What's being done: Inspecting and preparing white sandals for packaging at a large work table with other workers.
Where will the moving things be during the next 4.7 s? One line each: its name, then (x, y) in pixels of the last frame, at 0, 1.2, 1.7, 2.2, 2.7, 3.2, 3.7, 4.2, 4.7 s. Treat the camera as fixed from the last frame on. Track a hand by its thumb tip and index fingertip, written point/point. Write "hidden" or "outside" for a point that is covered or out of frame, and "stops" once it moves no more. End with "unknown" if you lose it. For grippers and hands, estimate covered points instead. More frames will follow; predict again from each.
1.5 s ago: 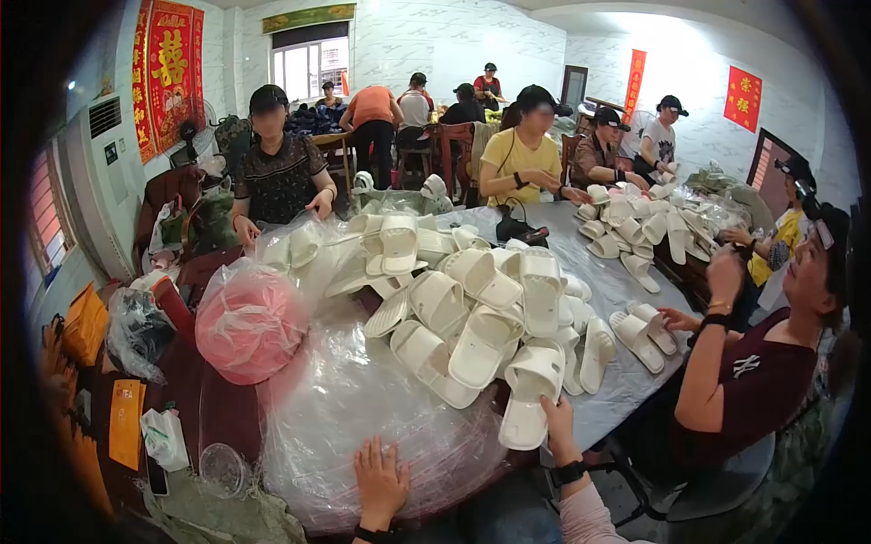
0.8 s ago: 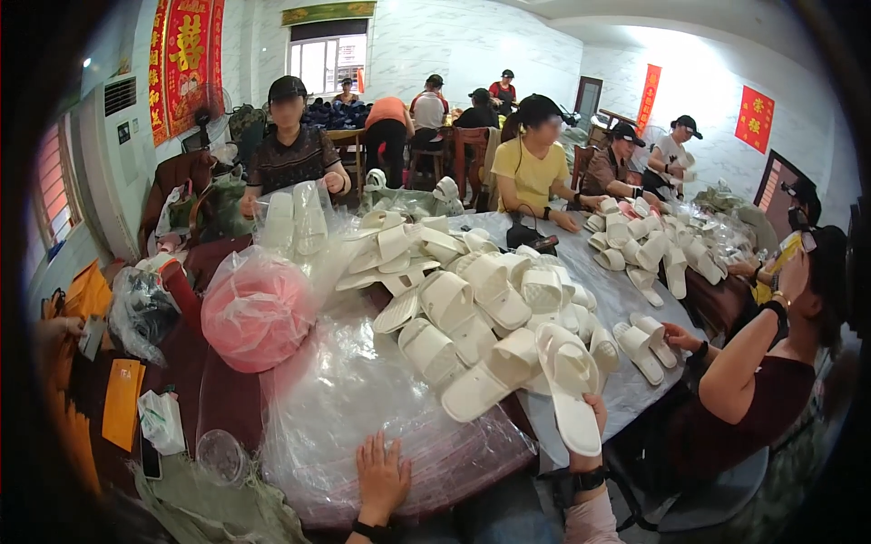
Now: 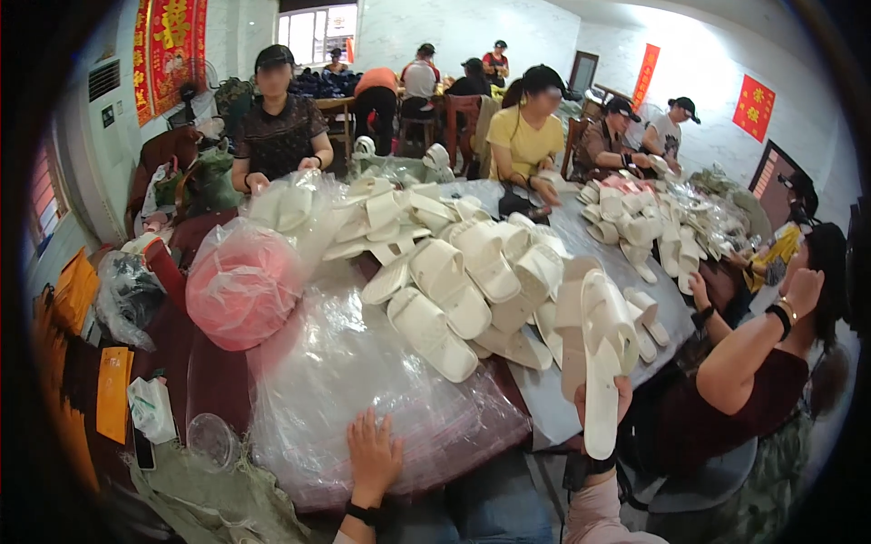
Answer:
white slide sandal: (604, 354) (386, 436) (412, 416) (407, 419) (371, 405) (343, 402) stops
white slide sandal: (574, 320) (470, 386) (473, 372) (449, 381) (442, 389) (408, 398) stops
left hand: (401, 441)/(390, 419) (396, 459)/(385, 436) (402, 445)/(391, 420) (402, 447)/(394, 432) (366, 442)/(364, 428) (362, 438)/(356, 428) (366, 442)/(359, 433) (361, 440)/(356, 432) (360, 437)/(353, 428)
right hand: (618, 374)/(604, 366) (494, 388)/(469, 384) (492, 381)/(485, 366) (468, 390)/(467, 370) (462, 394)/(470, 367) (441, 377)/(431, 362) (447, 374)/(432, 350) (454, 351)/(448, 335) (403, 411)/(405, 400)

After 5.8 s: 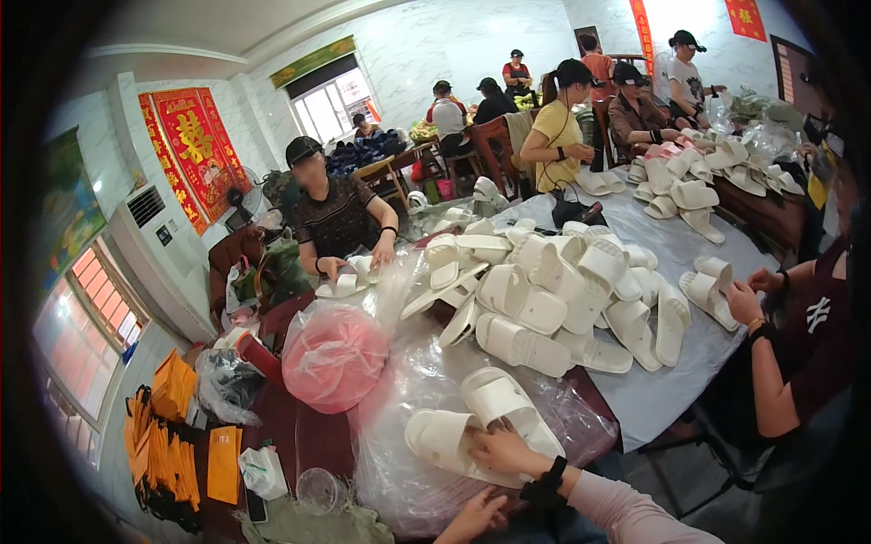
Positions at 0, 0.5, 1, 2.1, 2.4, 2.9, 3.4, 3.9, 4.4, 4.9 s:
white slide sandal: (460, 447) (478, 455) (481, 504) (481, 521) (480, 532) (481, 541) (482, 537) (514, 495) (499, 491) (485, 444)
white slide sandal: (512, 415) (521, 424) (512, 459) (510, 473) (506, 485) (507, 498) (509, 497) (547, 456) (545, 459) (536, 425)
clear plastic bag: (456, 415) (456, 415) (465, 404) (471, 408) (468, 411) (468, 420) (465, 420) (465, 421) (473, 427) (492, 414)
left hand: (500, 492)/(504, 490) (434, 478)/(424, 460) (423, 470)/(414, 448) (402, 457)/(400, 441) (420, 473)/(417, 454) (451, 482)/(443, 461) (444, 474)/(441, 448) (454, 481)/(448, 454) (495, 483)/(497, 454) (487, 491)/(457, 460)
right hand: (473, 452)/(469, 433) (487, 466)/(487, 436) (516, 517)/(502, 484) (521, 534)/(502, 502) (524, 543)/(501, 512) outside/(502, 524) outside/(502, 521) (527, 508)/(519, 476) (509, 510)/(503, 477) (495, 474)/(508, 439)

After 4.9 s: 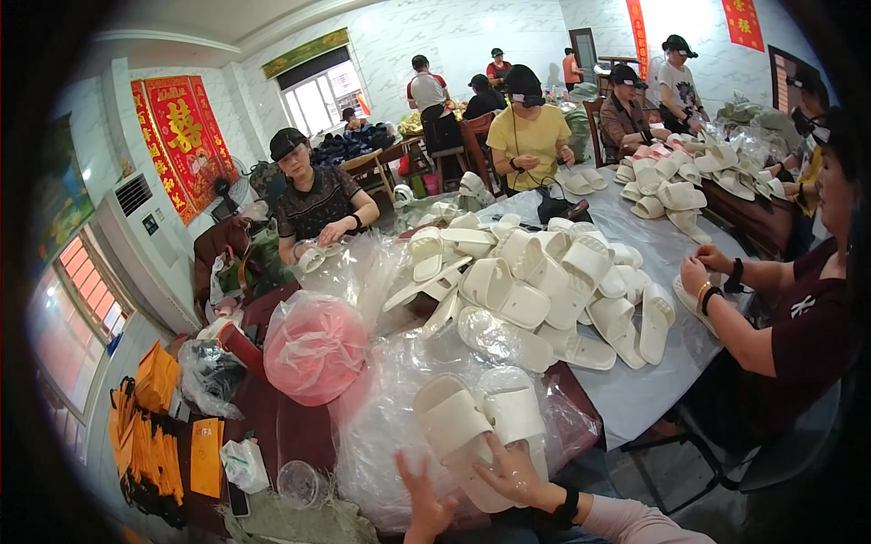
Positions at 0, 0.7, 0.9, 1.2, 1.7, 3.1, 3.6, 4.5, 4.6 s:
white slide sandal: (463, 439) (445, 433) (447, 433) (447, 431) (442, 432) (434, 414) stops
white slide sandal: (514, 420) (494, 410) (496, 409) (496, 405) (495, 416) (492, 423) (483, 401) stops
left hand: (466, 487)/(435, 455) (465, 472)/(464, 458) (473, 482)/(473, 463) (467, 478)/(470, 464) (442, 469)/(452, 455) (452, 471)/(455, 461) (437, 541)/outside outside outside
right hand: (474, 470)/(486, 435) (462, 440)/(459, 409) (467, 434)/(465, 404) (467, 438)/(460, 416) (479, 484)/(465, 454) (505, 490)/(493, 451) (503, 472)/(503, 441) (512, 465)/(509, 433) (512, 465)/(509, 433)

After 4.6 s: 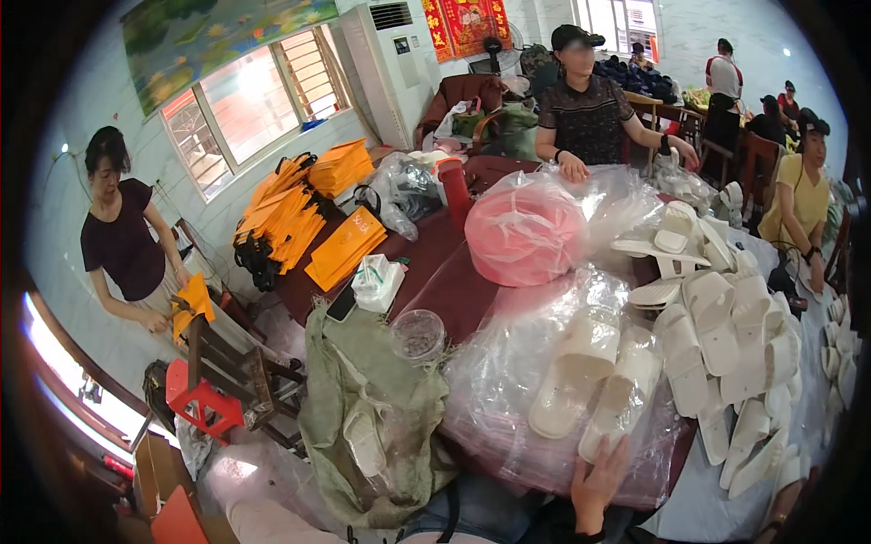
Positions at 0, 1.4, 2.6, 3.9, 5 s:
white slide sandal: (574, 373) (574, 373) (574, 373) (581, 373) (566, 357)
white slide sandal: (622, 392) (622, 392) (623, 386) (623, 395) (613, 363)
clear plastic bag: (595, 381) (595, 381) (597, 383) (599, 383) (589, 357)
left hand: (343, 540)/outside (360, 489)/(356, 494) (534, 448)/(527, 419) (546, 426)/(553, 428) (565, 416)/(576, 422)
right hand: (581, 463)/(609, 438) (575, 463)/(603, 441) (578, 453)/(607, 433) (608, 447)/(611, 436) (566, 435)/(584, 417)

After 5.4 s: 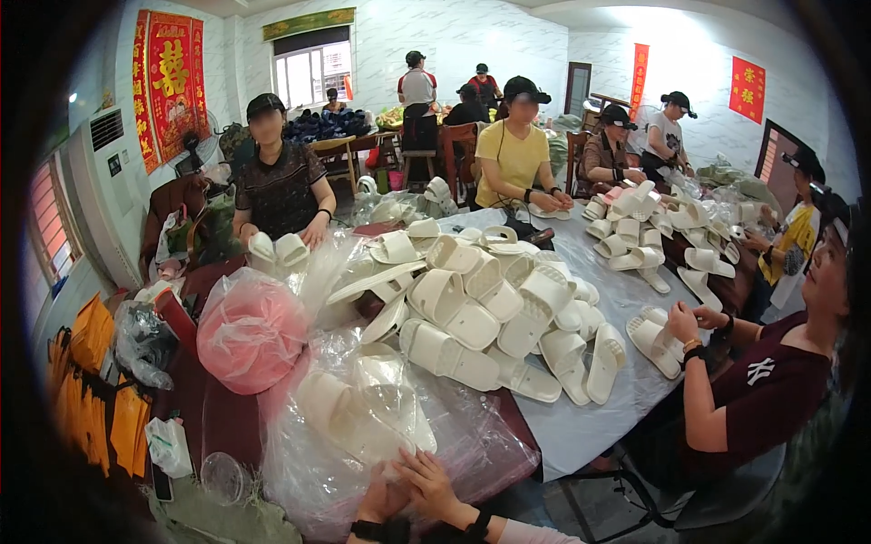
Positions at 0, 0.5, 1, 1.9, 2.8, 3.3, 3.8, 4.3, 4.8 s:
left hand: (377, 459)/(405, 451) (401, 469)/(413, 461) (408, 481)/(411, 471) (408, 475)/(413, 472) (403, 475)/(416, 477) (409, 472)/(419, 472) (406, 473)/(410, 480) stops
right hand: (405, 483)/(394, 462) (408, 493)/(402, 482) (414, 488)/(414, 478) (420, 482)/(416, 469) (404, 506)/(401, 494) (415, 497)/(415, 481) (431, 470)/(435, 446) stops

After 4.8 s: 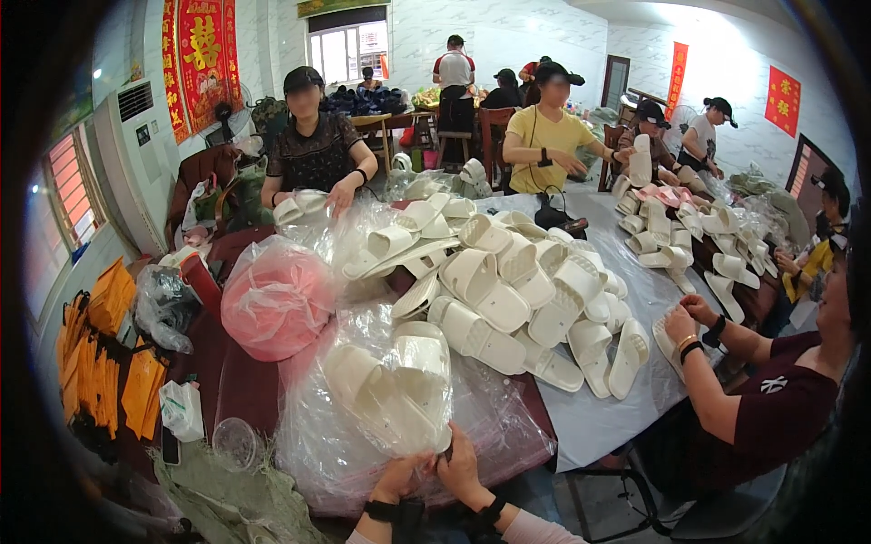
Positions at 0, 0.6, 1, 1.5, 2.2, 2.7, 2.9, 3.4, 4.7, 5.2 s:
white slide sandal: (376, 396) (374, 393) (388, 399) (330, 402) (181, 525) (234, 540) outside outside outside outside
white slide sandal: (422, 381) (425, 372) (460, 369) (382, 345) (143, 451) (227, 511) (247, 519) (258, 526) (279, 526) (296, 522)
clear plastic bag: (396, 386) (396, 381) (413, 386) (344, 379) (162, 493) (232, 531) (246, 540) (260, 541) (278, 542) (292, 536)
left hand: (427, 452)/(431, 456) (430, 459)/(431, 466) (441, 470)/(439, 457) (407, 462)/(405, 455) (240, 474)/(258, 480) (284, 530)/(279, 530) outside outside outside outside
right hand: (443, 453)/(452, 424) (434, 448)/(472, 415) (426, 452)/(436, 427) (435, 451)/(463, 415) (447, 444)/(470, 406) (449, 445)/(470, 408) (449, 445)/(469, 408) (449, 443)/(467, 408) (454, 439)/(470, 407) (450, 442)/(461, 408)

